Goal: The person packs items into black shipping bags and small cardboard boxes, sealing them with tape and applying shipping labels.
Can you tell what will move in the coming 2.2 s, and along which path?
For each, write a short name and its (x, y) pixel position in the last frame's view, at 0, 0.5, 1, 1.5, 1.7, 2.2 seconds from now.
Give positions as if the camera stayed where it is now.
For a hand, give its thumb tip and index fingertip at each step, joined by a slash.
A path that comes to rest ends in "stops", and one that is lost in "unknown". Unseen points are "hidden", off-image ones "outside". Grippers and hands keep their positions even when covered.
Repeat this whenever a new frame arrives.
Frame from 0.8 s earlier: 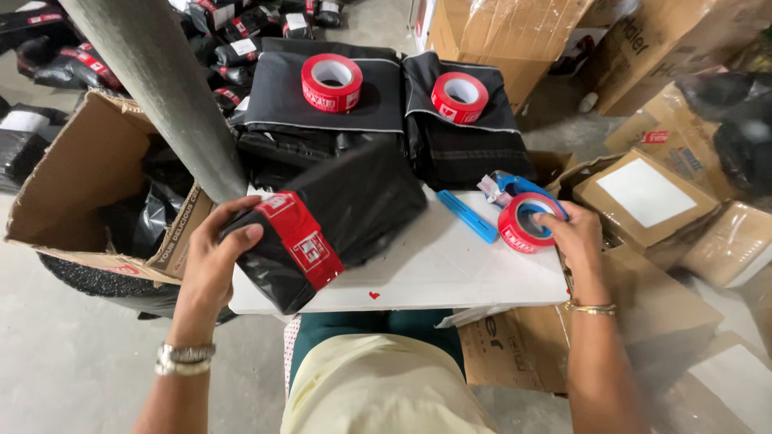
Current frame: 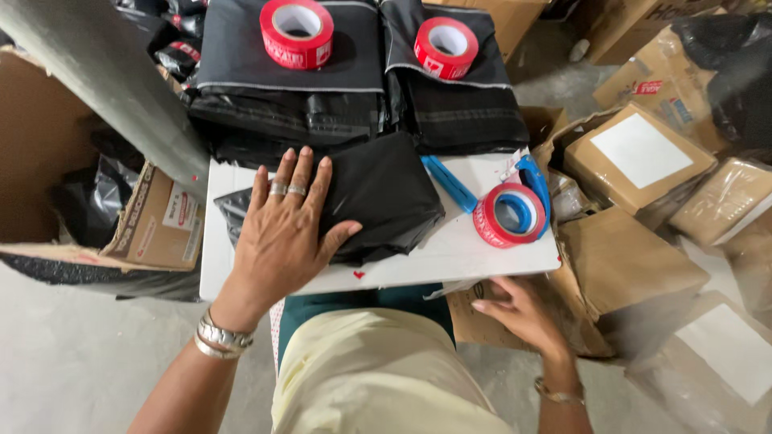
black wrapped parcel with red tape: (332, 205) (304, 212) stops
white shipping label: (456, 288) (519, 255) (357, 251) (323, 190) (324, 186) (383, 188)
left hand: (358, 223)/(322, 157) (350, 228)/(344, 204) (367, 258)/(346, 193) (289, 176)/(321, 169) (286, 170)/(319, 161) (370, 207)/(347, 161)
right hand: (478, 306)/(483, 285) (526, 268)/(530, 263) (389, 258)/(382, 240) (376, 274)/(377, 266) (380, 274)/(379, 271) (374, 266)/(373, 265)

